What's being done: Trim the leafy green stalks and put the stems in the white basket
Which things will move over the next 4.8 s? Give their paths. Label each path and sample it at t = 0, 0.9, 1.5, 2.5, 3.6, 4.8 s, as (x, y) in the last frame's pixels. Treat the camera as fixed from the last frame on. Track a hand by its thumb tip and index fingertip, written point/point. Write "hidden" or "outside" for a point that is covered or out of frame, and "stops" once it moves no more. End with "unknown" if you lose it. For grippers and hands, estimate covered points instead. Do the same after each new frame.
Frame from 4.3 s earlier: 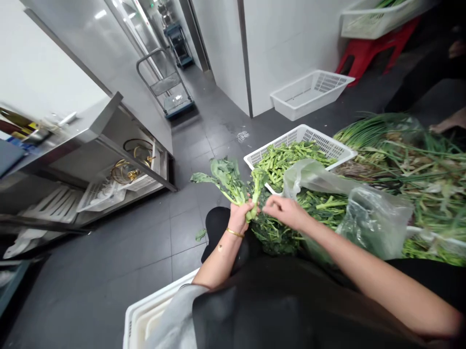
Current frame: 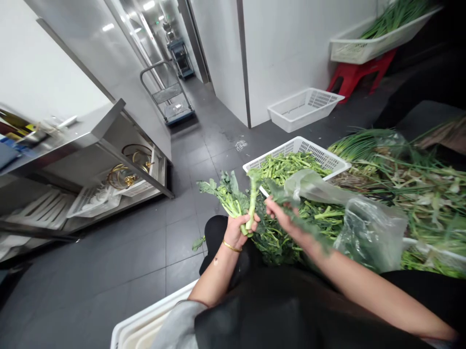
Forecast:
bunch of leafy green stalks: (234, 200) (229, 201) (234, 200) (244, 202) (249, 207) (259, 205)
left hand: (252, 218)/(255, 219) (243, 217)/(247, 219) (251, 217)/(253, 218) (264, 220)/(259, 213) (261, 225)/(264, 224) (279, 225)/(280, 223)
right hand: (265, 199)/(264, 204) (265, 223)/(275, 220) (260, 220)/(264, 220) (269, 203)/(273, 207) (267, 195)/(275, 200) (305, 219)/(308, 228)

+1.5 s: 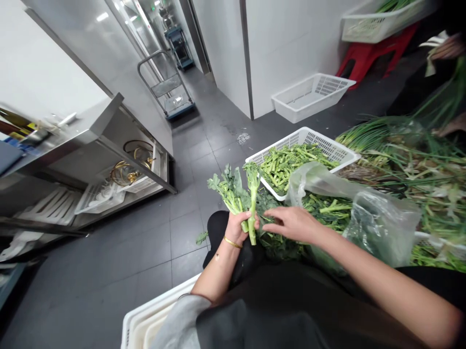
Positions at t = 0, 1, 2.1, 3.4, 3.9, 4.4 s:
bunch of leafy green stalks: (236, 196) (246, 198) (252, 203) (262, 201) (282, 171) (300, 149)
left hand: (254, 213)/(256, 214) (267, 216)/(262, 209) (265, 222)/(267, 220) (283, 221)/(283, 219) (295, 189)/(290, 190) (309, 171)/(309, 170)
right hand: (263, 217)/(267, 216) (273, 198)/(277, 203) (271, 191)/(279, 196) (311, 215)/(313, 225) unknown

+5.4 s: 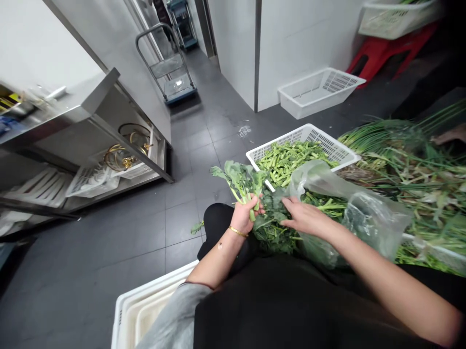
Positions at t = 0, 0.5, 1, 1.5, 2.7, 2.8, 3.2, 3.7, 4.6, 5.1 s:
bunch of leafy green stalks: (242, 184) (240, 183) (244, 187) (236, 186) (266, 122) (273, 121) (264, 177) (262, 187) (261, 188) (260, 190)
left hand: (260, 197)/(258, 197) (265, 199)/(261, 197) (264, 197)/(261, 200) (252, 192)/(255, 195) (278, 139)/(278, 145) (282, 134)/(288, 144) (266, 180)/(271, 193) (261, 197)/(262, 204) (254, 194)/(266, 201) (257, 196)/(253, 199)
right hand: (277, 215)/(279, 212) (267, 205)/(276, 214) (268, 199)/(278, 210) (271, 224)/(272, 222) (275, 211)/(278, 214) (279, 212)/(278, 208) (278, 196)/(281, 207) (263, 200)/(268, 205) (267, 197)/(273, 200) (257, 201)/(265, 213)

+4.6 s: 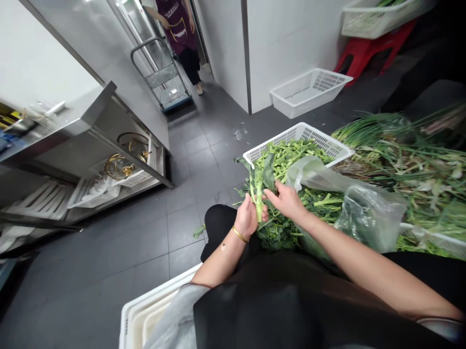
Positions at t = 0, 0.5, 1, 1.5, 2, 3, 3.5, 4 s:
bunch of leafy green stalks: (258, 186) (257, 189) (254, 188) (264, 193) (265, 195) hidden hidden hidden
clear plastic bag of greens: (345, 207) (345, 207) (345, 207) (345, 207) (345, 207) (345, 207) (341, 195) (335, 188)
left hand: (252, 193)/(264, 199) (255, 194)/(251, 198) (257, 195)/(251, 198) (264, 201)/(262, 202) (265, 196)/(266, 194) unknown
right hand: (265, 194)/(271, 197) (255, 199)/(263, 210) (257, 206)/(263, 210) (265, 191)/(271, 198) (268, 192)/(279, 200) (316, 220)/(315, 224) unknown

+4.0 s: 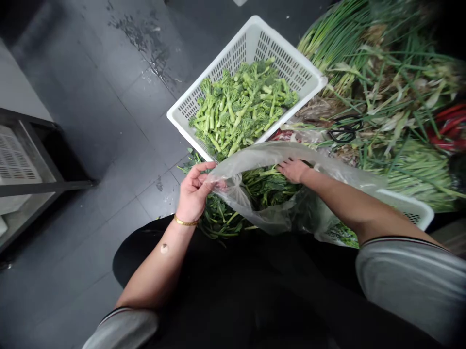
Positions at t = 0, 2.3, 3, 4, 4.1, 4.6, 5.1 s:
thick leafy green stalk: hidden (147, 272) (131, 263) (124, 266) (126, 273) (128, 285) (151, 293)
short leafy green stalk: hidden (128, 296) (115, 282) (110, 277) (105, 285) (111, 297) (130, 298)
clear plastic bag of greens: (288, 191) (291, 232) stops
left hand: (215, 180)/(213, 166) (157, 322)/(165, 283) (137, 282)/(153, 269) (133, 280)/(153, 267) (129, 294)/(152, 275) (143, 314)/(160, 291) (146, 306)/(167, 294)

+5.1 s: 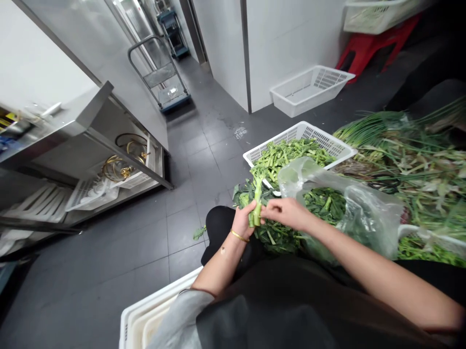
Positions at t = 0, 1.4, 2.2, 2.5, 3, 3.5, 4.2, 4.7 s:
thick leafy green stalk: (257, 198) (266, 206) (264, 209) (266, 198) (269, 201) hidden hidden hidden
short leafy green stalk: (244, 200) (249, 204) (253, 201) (251, 203) (258, 196) (300, 159) (259, 198) (268, 196)
left hand: (256, 201)/(261, 207) (265, 212)/(266, 209) (261, 208)/(270, 212) (270, 212)/(265, 213) (276, 197)/(277, 202) (303, 148)/(314, 154) (256, 190)/(255, 201) (267, 204)/(268, 208)
right hand: (259, 212)/(268, 218) (271, 187)/(279, 199) (269, 191)/(275, 199) (268, 197)/(279, 204) (296, 215)/(303, 222) (388, 195)/(386, 196) (261, 227)/(261, 229) (271, 183)/(278, 190)

